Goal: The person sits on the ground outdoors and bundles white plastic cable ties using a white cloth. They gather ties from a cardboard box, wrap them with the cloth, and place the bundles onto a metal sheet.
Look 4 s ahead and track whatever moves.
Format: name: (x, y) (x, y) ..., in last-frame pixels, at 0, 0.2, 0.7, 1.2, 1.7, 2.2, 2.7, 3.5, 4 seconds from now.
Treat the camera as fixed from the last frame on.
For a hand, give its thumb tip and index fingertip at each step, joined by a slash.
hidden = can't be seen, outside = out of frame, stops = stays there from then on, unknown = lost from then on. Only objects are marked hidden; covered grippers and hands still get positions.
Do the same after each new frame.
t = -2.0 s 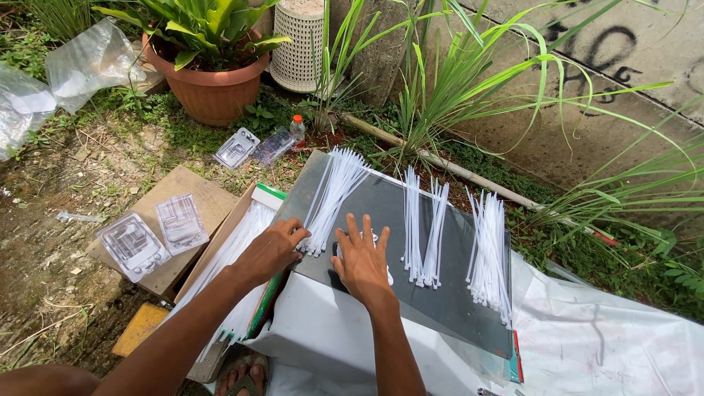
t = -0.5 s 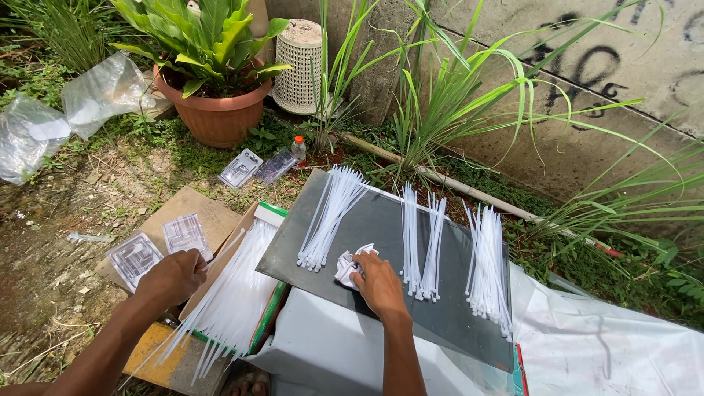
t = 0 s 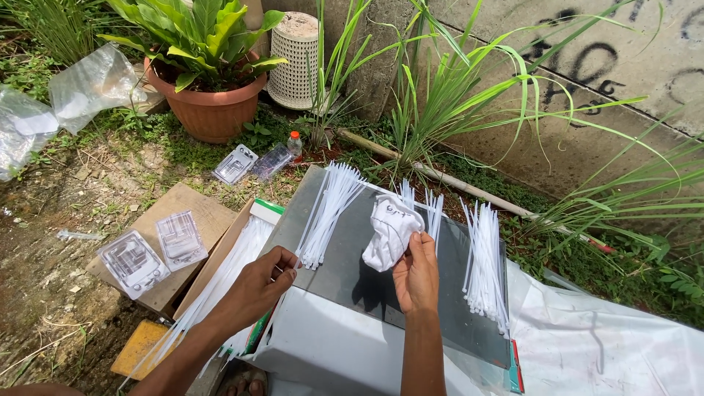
white cloth with black markings: (392, 231) (370, 232) (332, 257) (325, 278) (332, 278) (323, 268) (332, 264) (338, 255) (354, 244)
white plastic cable tie: (288, 272) (331, 264) (325, 275) (316, 248) (403, 278) (391, 220) (398, 205) (403, 193) (402, 204)
left hand: (292, 270)/(297, 273) (319, 281)/(321, 286) (328, 300)/(329, 297) (297, 264)/(315, 263) (313, 268)/(317, 268) (305, 262)/(316, 262) (314, 263)/(318, 264) (319, 259)/(319, 255) (319, 269)/(313, 271)
right hand: (415, 235)/(413, 231) (371, 235)/(364, 224) (347, 237)/(343, 241) (325, 258)/(322, 263) (330, 263)/(332, 261) (325, 252)/(332, 226) (323, 257)/(318, 243) (321, 249)/(317, 250) (351, 231)/(355, 238)

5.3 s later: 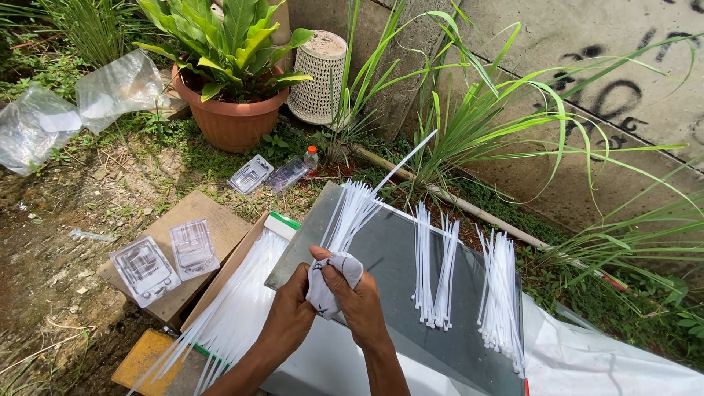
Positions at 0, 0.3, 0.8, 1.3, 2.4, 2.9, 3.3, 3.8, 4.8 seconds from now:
white cloth with black markings: (331, 282) (344, 276) (347, 272) (339, 273) (334, 284) (364, 269) (478, 255) (334, 274) (474, 243)
white plastic cable tie: (375, 191) (377, 205) (401, 212) (385, 221) (391, 200) (399, 232) (360, 227) (324, 162) (390, 261)
left hand: (324, 290)/(324, 287) (325, 290)/(324, 292) (314, 271)/(318, 271) (316, 271)/(317, 272) (317, 296)/(315, 296) (323, 306)/(318, 304) (278, 274)/(273, 280) (310, 282)/(320, 276) (300, 289)/(299, 292)
right hand: (325, 269)/(314, 253) (340, 260)/(323, 254) (351, 264)/(347, 242) (351, 294)/(343, 245) (329, 279)/(342, 251) (369, 264)/(396, 235) (492, 259)/(502, 249) (319, 286)/(333, 247) (478, 243)/(504, 230)

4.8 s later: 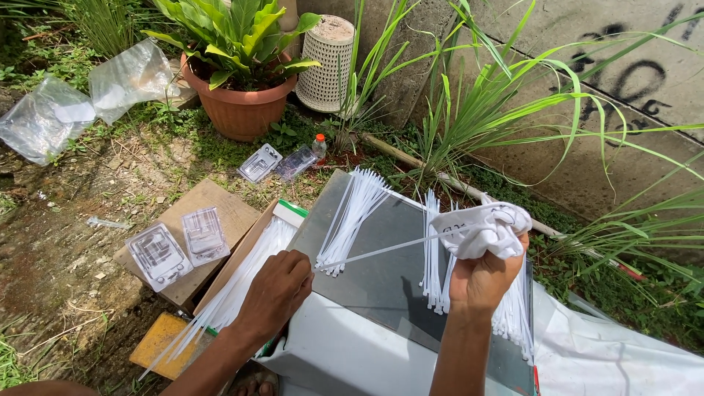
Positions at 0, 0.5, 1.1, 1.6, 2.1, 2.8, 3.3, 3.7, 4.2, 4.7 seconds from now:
white cloth with black markings: (482, 230) (467, 244) (386, 250) (393, 249) (373, 275) (377, 280) (379, 281) (383, 281) (383, 282) (378, 298)
white plastic cable tie: (396, 247) (342, 206) hidden hidden hidden hidden hidden hidden hidden hidden
white plastic cable tie: hidden hidden hidden hidden hidden hidden hidden (246, 293) (265, 291) (362, 303)
left hand: (306, 274)/(306, 277) (302, 246)/(301, 248) (322, 255)/(317, 254) (333, 246)/(326, 246) (294, 231)/(292, 232) (257, 293)/(254, 288) (262, 286)/(258, 289) (256, 286)/(250, 286) (267, 296)/(268, 304) (357, 326)/(363, 325)
right hand: (486, 229)/(514, 216) (470, 238)/(489, 234) (387, 247)/(393, 233) (396, 245)/(401, 231) (378, 271)/(377, 260) (382, 277)/(381, 265) (386, 276)/(385, 265) (390, 277)/(389, 265) (393, 271)/(390, 266) (390, 288)/(383, 283)

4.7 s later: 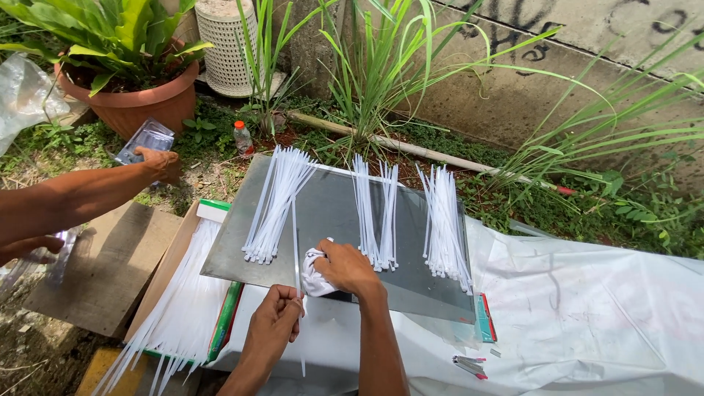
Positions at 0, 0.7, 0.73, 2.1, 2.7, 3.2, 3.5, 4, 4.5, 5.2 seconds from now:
white cloth with black markings: (316, 273) (325, 261) (325, 262) (326, 266) (418, 240) (295, 255) (318, 238) (417, 220) (282, 252) (425, 209)
white plastic cable tie: (298, 282) (310, 261) (309, 260) (315, 250) (276, 193) (313, 169) (345, 188) (314, 218) (305, 185) (303, 193)
left hand: (296, 305)/(302, 302) (309, 282)/(312, 289) (310, 284)/(311, 290) (300, 249)/(298, 255) (183, 210)/(183, 207) (288, 255)/(287, 260) (295, 275)/(291, 278) (231, 264)/(227, 265) (286, 257)/(279, 257) (255, 259)/(251, 260)
right hand: (324, 261)/(320, 257) (321, 246)/(316, 244) (318, 248)/(316, 247) (312, 255)/(316, 255) (426, 214)/(428, 216) (298, 231)/(296, 229) (322, 212)/(321, 212) (438, 200)/(431, 193) (285, 223)/(282, 223) (452, 193)/(443, 184)

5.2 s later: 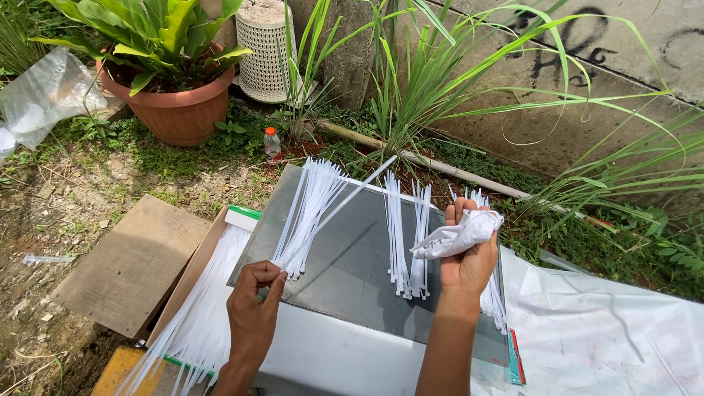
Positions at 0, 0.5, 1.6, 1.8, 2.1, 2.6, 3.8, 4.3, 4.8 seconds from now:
white cloth with black markings: (461, 234) (322, 270) (408, 237) (333, 250) (309, 257) (338, 238) (304, 266) (432, 221) (345, 289)
white plastic cable tie: (334, 211) (362, 187) (316, 176) (320, 160) (361, 174) (364, 186) (339, 201) (299, 209) hidden
left hand: (282, 279)/(278, 280) (325, 262)/(318, 261) (269, 250)/(262, 252) (285, 251)/(281, 252) (308, 263)/(302, 260) (319, 269)/(316, 273) (309, 256)/(312, 251) (249, 272)/(245, 275) (283, 262)/(277, 265)
right hand: (492, 220)/(482, 210) (323, 244)/(317, 235) (427, 213)/(420, 209) (343, 222)/(333, 222) (309, 229)/(306, 230) (346, 209)/(342, 210) (309, 228)/(304, 230) (459, 191)/(455, 193) (336, 264)/(343, 267)

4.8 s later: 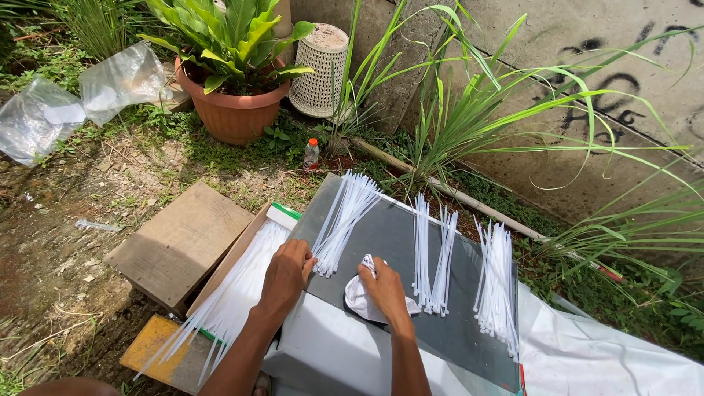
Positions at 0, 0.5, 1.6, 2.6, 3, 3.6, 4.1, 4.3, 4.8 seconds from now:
white cloth with black markings: (368, 294) (395, 312) (374, 300) (377, 299) (380, 296) (432, 217) (384, 218) (399, 220) (355, 241)
white plastic cable tie: hidden hidden hidden (234, 265) (239, 241) (348, 261) (354, 267) (345, 258) (358, 290)
left hand: (316, 259)/(311, 260) (330, 274)/(326, 247) (250, 292)/(244, 286) (230, 267)/(225, 269) (219, 246)/(219, 253) (333, 286)/(333, 296) (327, 293)/(336, 292) (323, 291)/(330, 288) (329, 310)/(341, 302)
right hand: (362, 269)/(366, 274) (353, 282)/(361, 257) (374, 288)/(378, 272) (387, 285)/(386, 287) (393, 276)/(390, 277) (470, 241)/(464, 227) (390, 233)/(390, 212) (395, 237)/(405, 213) (384, 243)/(392, 222)

